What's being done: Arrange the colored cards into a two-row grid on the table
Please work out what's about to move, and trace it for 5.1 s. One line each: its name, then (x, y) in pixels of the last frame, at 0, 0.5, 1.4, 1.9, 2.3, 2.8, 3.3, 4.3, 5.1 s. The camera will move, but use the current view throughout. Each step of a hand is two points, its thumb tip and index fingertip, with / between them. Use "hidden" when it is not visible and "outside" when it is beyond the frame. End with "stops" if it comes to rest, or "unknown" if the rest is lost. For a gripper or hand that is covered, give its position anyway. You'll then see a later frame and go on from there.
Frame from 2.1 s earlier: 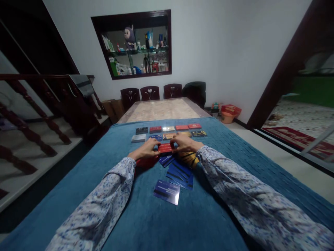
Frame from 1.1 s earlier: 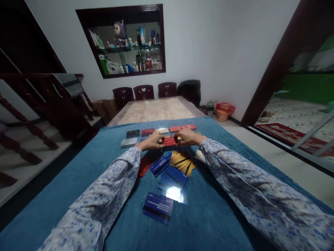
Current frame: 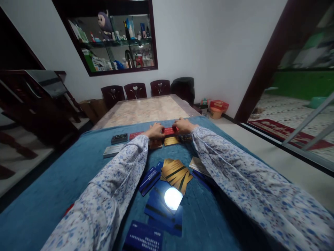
gold card: (168, 167) (168, 167) (168, 167) (168, 167) (168, 167) (168, 167) (168, 167) (171, 167) (169, 160)
left hand: (164, 136)/(164, 133) (164, 135)/(164, 134) (163, 135)/(163, 134) (164, 134)/(163, 131) (162, 137)/(164, 135) (161, 151)/(164, 149) (163, 164)/(166, 162) (170, 177)/(165, 178) (158, 161)/(165, 160)
right hand: (176, 134)/(174, 131) (175, 133)/(174, 131) (177, 133)/(173, 131) (174, 131)/(170, 127) (174, 133)/(171, 131) (178, 143)/(176, 146) (180, 159)/(177, 158) (180, 171)/(176, 167) (177, 158)/(171, 153)

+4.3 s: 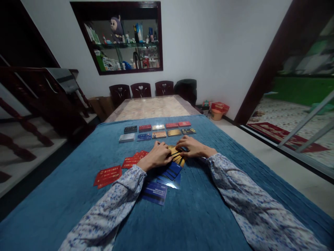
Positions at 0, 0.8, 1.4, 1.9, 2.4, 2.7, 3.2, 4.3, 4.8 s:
gold card: (173, 150) (172, 145) (170, 144) (170, 144) (170, 142) (172, 143) (173, 141) (173, 132) (173, 132)
left hand: (172, 157)/(168, 159) (163, 146)/(168, 146) (161, 147)/(166, 142) (162, 149)/(166, 142) (164, 149)/(166, 141) (164, 150)/(167, 141) (166, 147)/(168, 140) (168, 136)/(169, 135) (168, 137)/(168, 136)
right hand: (180, 155)/(177, 152) (178, 145)/(173, 141) (179, 145)/(174, 140) (180, 146)/(173, 139) (178, 146)/(173, 137) (179, 147)/(174, 138) (179, 145)/(176, 139) (180, 134)/(178, 132) (180, 134)/(178, 133)

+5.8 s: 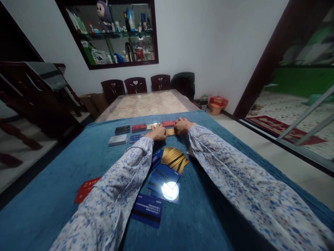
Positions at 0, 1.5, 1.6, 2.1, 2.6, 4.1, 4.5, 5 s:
dark blue card: hidden (153, 160) (153, 160) (152, 160) (150, 164) (148, 158) stops
left hand: (164, 136)/(165, 137) (147, 146)/(152, 142) (146, 148)/(151, 146) (144, 166)/(147, 165) (147, 175)/(149, 169) (137, 165)/(144, 158) (138, 166)/(143, 156) (138, 164)/(141, 153)
right hand: (177, 133)/(176, 132) (167, 136)/(165, 138) (164, 139)/(163, 141) (161, 155)/(156, 153) (161, 164)/(155, 162) (155, 153)/(149, 149) (157, 158)/(150, 150) (158, 158)/(150, 148)

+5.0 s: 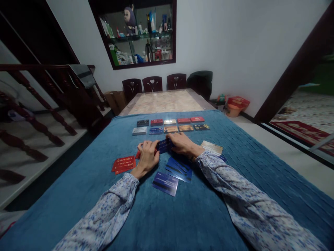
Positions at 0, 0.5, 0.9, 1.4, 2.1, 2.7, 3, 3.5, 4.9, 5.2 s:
dark blue card: (164, 146) (163, 145) (163, 145) (159, 142) (154, 133) (154, 130) (154, 130) (155, 129) (153, 132) (153, 132)
left hand: (157, 151)/(159, 142) (157, 152)/(158, 141) (156, 151)/(158, 143) (152, 149)/(156, 143) (148, 140)/(152, 135) (149, 135)/(152, 133) (149, 135)/(152, 134) (149, 135)/(152, 133) (146, 136)/(151, 133) (142, 139)/(146, 135)
right hand: (173, 148)/(166, 139) (172, 148)/(166, 138) (171, 149)/(167, 139) (166, 148)/(165, 140) (162, 139)/(160, 134) (161, 135)/(161, 131) (161, 134)/(161, 131) (162, 135)/(162, 130) (162, 134)/(162, 129) (162, 132)/(160, 129)

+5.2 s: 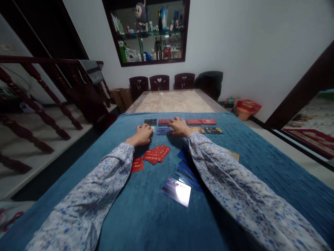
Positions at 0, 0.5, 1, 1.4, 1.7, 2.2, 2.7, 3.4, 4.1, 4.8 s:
red card: (137, 163) (137, 163) (137, 163) (132, 164) (132, 163) (132, 164) (132, 163) (133, 161) (134, 159) (140, 154)
left hand: (149, 138)/(153, 135) (142, 146)/(147, 142) (130, 155)/(135, 152) (122, 163)/(126, 160) (122, 167)/(127, 160) (124, 170)/(129, 160) (125, 170)/(128, 160) (127, 168)/(128, 160) (125, 166)/(127, 157) (132, 161)/(136, 153)
right hand: (171, 132)/(168, 129) (162, 137)/(160, 133) (149, 150)/(147, 144) (142, 165)/(142, 156) (140, 170)/(142, 160) (140, 168)/(142, 163) (140, 166)/(142, 163) (142, 164)/(140, 158) (141, 164)/(143, 155) (149, 160)/(149, 152)

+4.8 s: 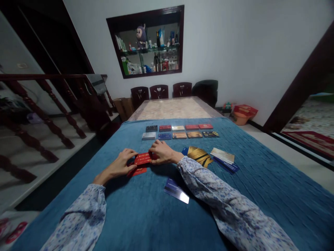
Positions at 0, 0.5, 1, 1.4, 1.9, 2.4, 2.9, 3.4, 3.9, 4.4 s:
red card: (143, 158) (159, 152) (173, 143) (180, 136) (187, 129) (190, 126) stops
left hand: (136, 165)/(140, 157) (152, 157)/(155, 151) (166, 148)/(166, 145) (174, 141)/(175, 138) (183, 134)/(181, 133) (186, 130)/(185, 129) stops
right hand: (151, 163)/(151, 156) (166, 156)/(167, 150) (180, 148)/(179, 144) (188, 139)/(187, 137) (195, 132)/(194, 130) (198, 129)/(195, 127) stops

